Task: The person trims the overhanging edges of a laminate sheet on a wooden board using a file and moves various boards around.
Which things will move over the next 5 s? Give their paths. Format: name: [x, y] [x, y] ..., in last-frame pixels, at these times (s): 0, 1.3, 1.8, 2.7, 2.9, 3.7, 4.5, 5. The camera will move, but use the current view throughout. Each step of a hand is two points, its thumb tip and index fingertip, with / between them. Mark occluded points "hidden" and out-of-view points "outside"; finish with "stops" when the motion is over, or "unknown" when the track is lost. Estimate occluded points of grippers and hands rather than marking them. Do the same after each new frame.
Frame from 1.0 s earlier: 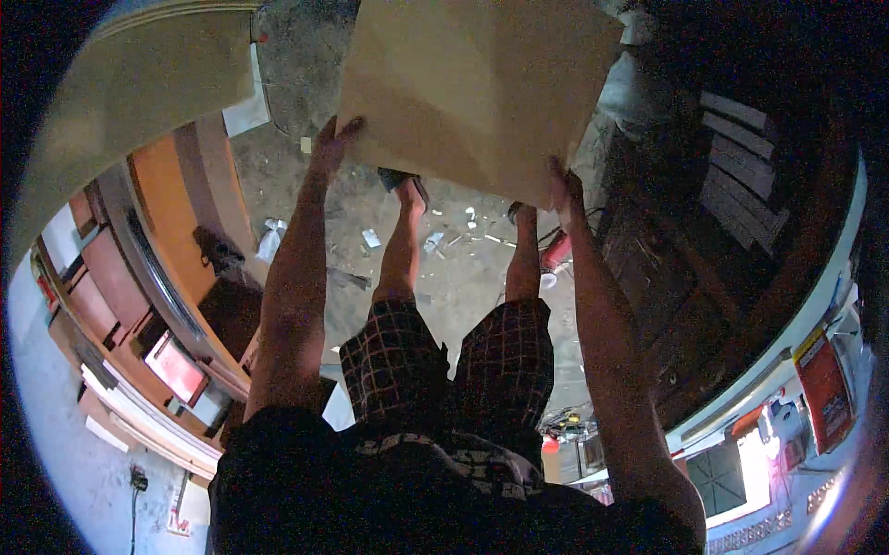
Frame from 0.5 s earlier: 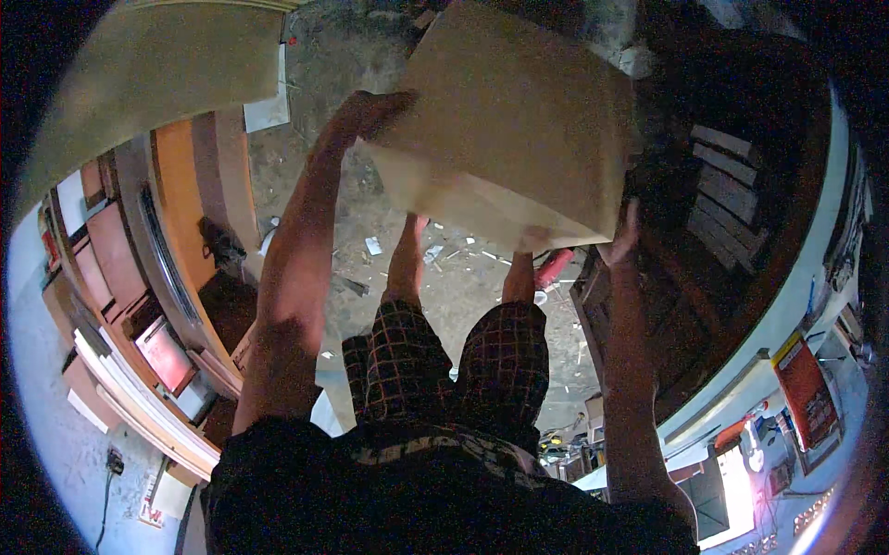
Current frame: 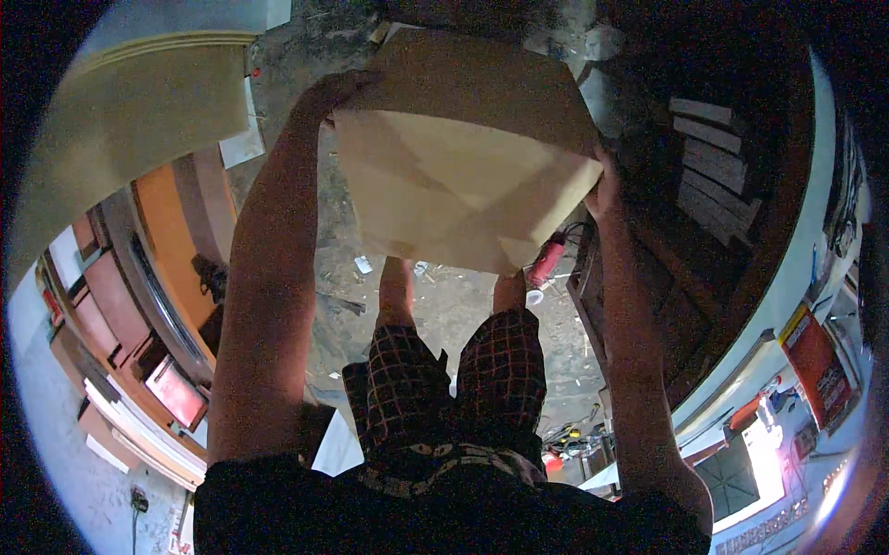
beige and white laminated wooden box: [465, 146] [479, 127] [461, 126] [480, 124] stops
left hand: [370, 83]/[369, 86] [397, 79]/[382, 60] [379, 146]/[359, 137] [337, 291]/[338, 277] [263, 315]/[259, 305] [218, 267]/[221, 265] [191, 49]/[197, 46] outside
right hand: [596, 146]/[580, 138] [563, 118]/[568, 115] [543, 200]/[547, 196] [549, 300]/[561, 280] [419, 300]/[426, 270] [421, 215]/[435, 206] [419, 258]/[428, 260] [254, 25]/[297, 32]

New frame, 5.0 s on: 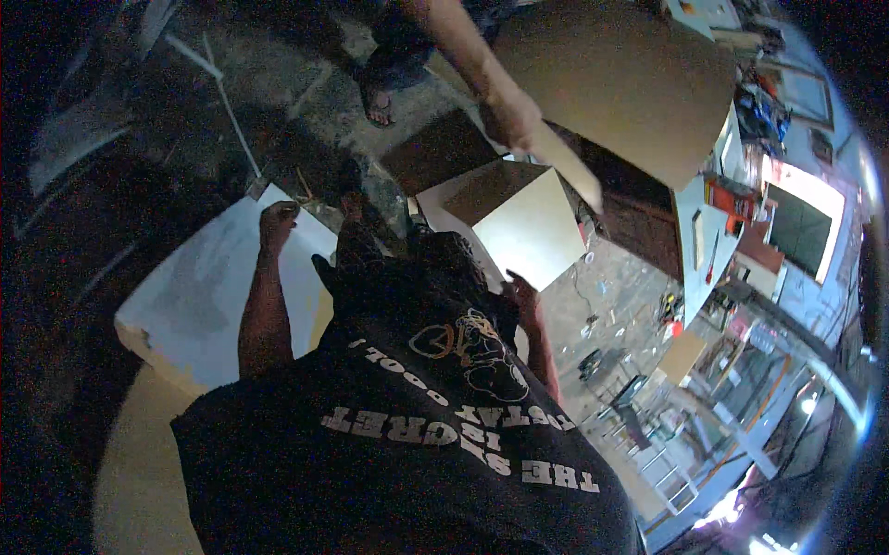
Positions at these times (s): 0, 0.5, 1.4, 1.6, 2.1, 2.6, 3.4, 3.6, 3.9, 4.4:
beige and white laminated wooden box: [517, 219] [517, 219] [517, 219] [517, 219] [517, 219] [517, 219] [513, 209] [517, 218] [538, 195] [530, 191]
left hand: [295, 210]/[296, 204] [311, 150]/[312, 147] [335, 186]/[331, 182] [385, 162]/[380, 158] [526, 137]/[518, 134] [555, 164]/[550, 154] [585, 228]/[573, 222] [603, 216]/[587, 213] [612, 179]/[600, 172] [610, 190]/[598, 177]
right hand: [507, 288]/[509, 276] [479, 340]/[476, 337] [508, 341]/[506, 336] [484, 344]/[481, 340] [421, 304]/[415, 302] [464, 301]/[456, 297] [507, 291]/[506, 280] [506, 277]/[502, 267] [538, 265]/[533, 260] [525, 263]/[520, 254]

